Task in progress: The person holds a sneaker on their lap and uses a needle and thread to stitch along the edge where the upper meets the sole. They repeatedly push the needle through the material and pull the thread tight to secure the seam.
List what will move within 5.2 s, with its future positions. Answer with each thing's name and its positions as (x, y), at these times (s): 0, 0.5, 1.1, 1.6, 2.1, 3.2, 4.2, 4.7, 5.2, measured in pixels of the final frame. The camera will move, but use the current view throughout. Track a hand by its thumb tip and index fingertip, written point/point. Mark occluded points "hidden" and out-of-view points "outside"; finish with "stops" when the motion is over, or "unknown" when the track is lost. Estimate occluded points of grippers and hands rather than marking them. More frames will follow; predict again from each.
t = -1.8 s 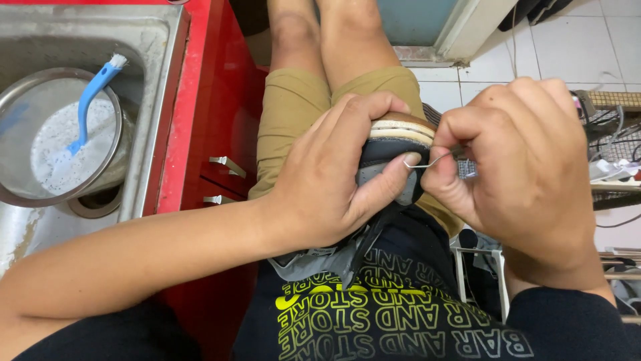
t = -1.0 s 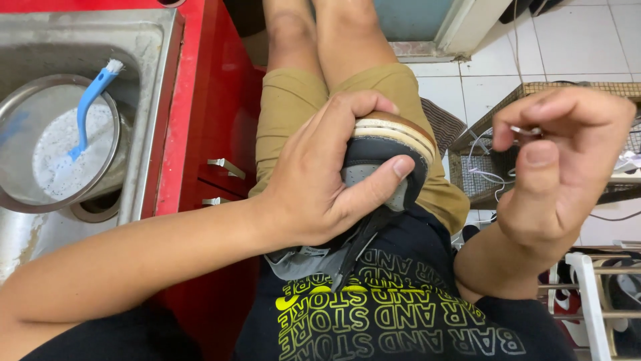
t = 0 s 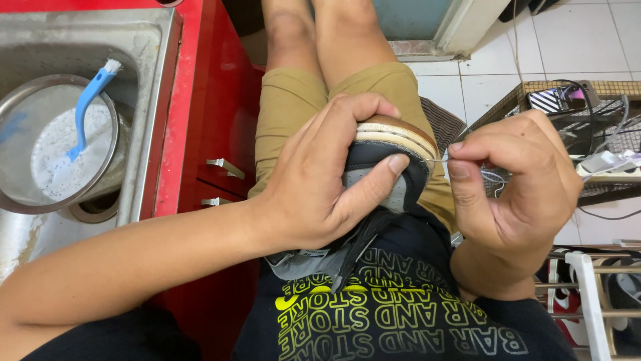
metal stitching needle: (439, 160) (439, 156) (435, 159) (433, 154) (432, 154) (429, 172) (431, 157) (430, 162) (441, 153)
right hand: (458, 152)/(464, 151) (457, 149)/(460, 154) (452, 147)/(454, 158) (452, 147)/(453, 154) (453, 145)/(451, 151) (447, 161)/(448, 168) (453, 146)/(451, 152) (452, 155)/(451, 158) (457, 144)/(461, 153)

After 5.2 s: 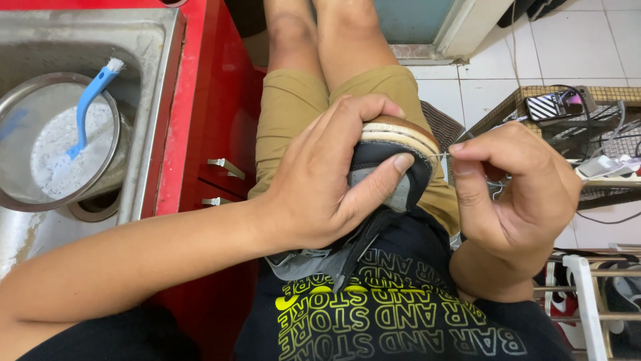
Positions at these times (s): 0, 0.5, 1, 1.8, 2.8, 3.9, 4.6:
metal stitching needle: (443, 153) (435, 156) (443, 162) (397, 171) (442, 153) (437, 155) (449, 174)
right hand: (459, 145)/(462, 154) (453, 149)/(453, 156) (463, 153)/(463, 159) (424, 154)/(441, 152) (473, 149)/(469, 156) (471, 140)/(458, 157) (476, 156)/(470, 172)

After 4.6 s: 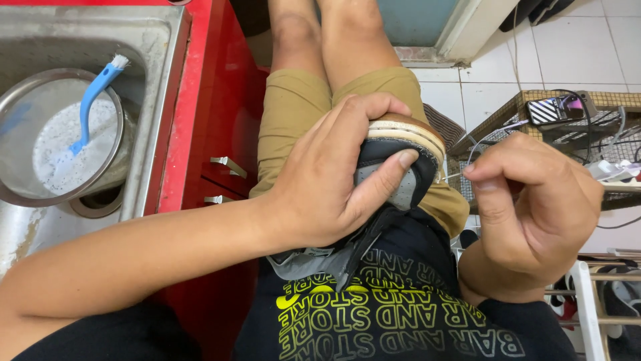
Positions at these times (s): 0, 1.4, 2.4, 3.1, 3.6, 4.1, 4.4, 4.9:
gray and black sneaker: (367, 172) (395, 186) (368, 168) (366, 165) stops
metal stitching needle: (453, 175) (419, 146) (453, 148) (440, 151) (443, 151) (440, 149) (444, 147) (449, 155)
left hand: (406, 158)/(401, 109) (402, 151)/(398, 144) (409, 159)/(406, 110) stops
right hand: (480, 159)/(474, 174) (438, 146)/(441, 151) (471, 147)/(473, 151) (461, 145)/(457, 153) (460, 147)/(460, 155) (454, 144)/(454, 152) (462, 145)/(462, 152) (461, 154)/(470, 153)

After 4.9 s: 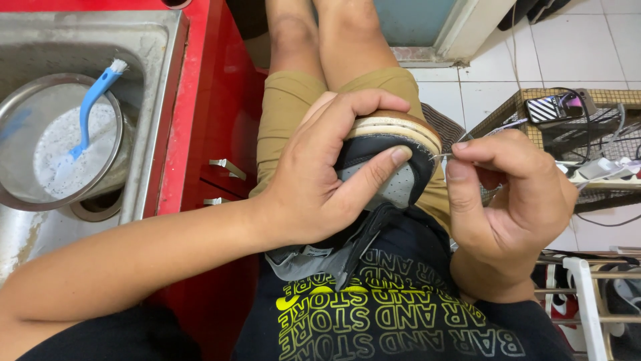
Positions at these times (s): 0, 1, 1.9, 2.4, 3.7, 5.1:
gray and black sneaker: (358, 163) (357, 169) (359, 167) (362, 176) (361, 175) (357, 169)
metal stitching needle: (444, 154) (406, 140) (454, 148) (448, 161) (437, 159) (453, 159)
left hand: (400, 153)/(398, 108) (394, 150)/(392, 109) (399, 156)/(400, 112) (396, 162)/(401, 122) (395, 160)/(400, 121) (400, 155)/(399, 110)
right hand: (456, 152)/(464, 151) (423, 139)/(433, 140) (424, 129)/(437, 127) (473, 154)/(475, 159) (459, 154)/(458, 160) (476, 151)/(473, 159)

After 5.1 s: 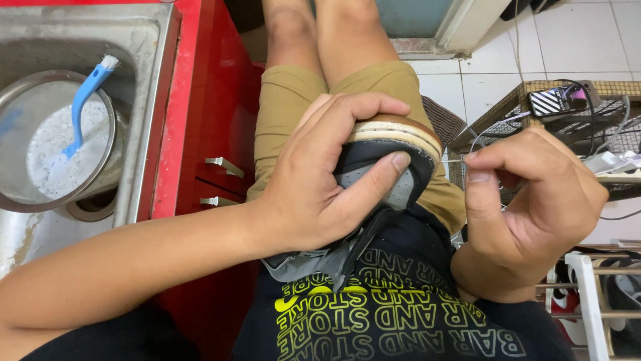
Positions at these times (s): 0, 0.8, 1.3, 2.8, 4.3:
metal stitching needle: (455, 160) (443, 151) (433, 172) (450, 147) (438, 148)
right hand: (479, 152)/(476, 161) (463, 143)/(461, 154) (439, 153)/(439, 148) (469, 150)/(469, 138) (460, 149)/(464, 154)

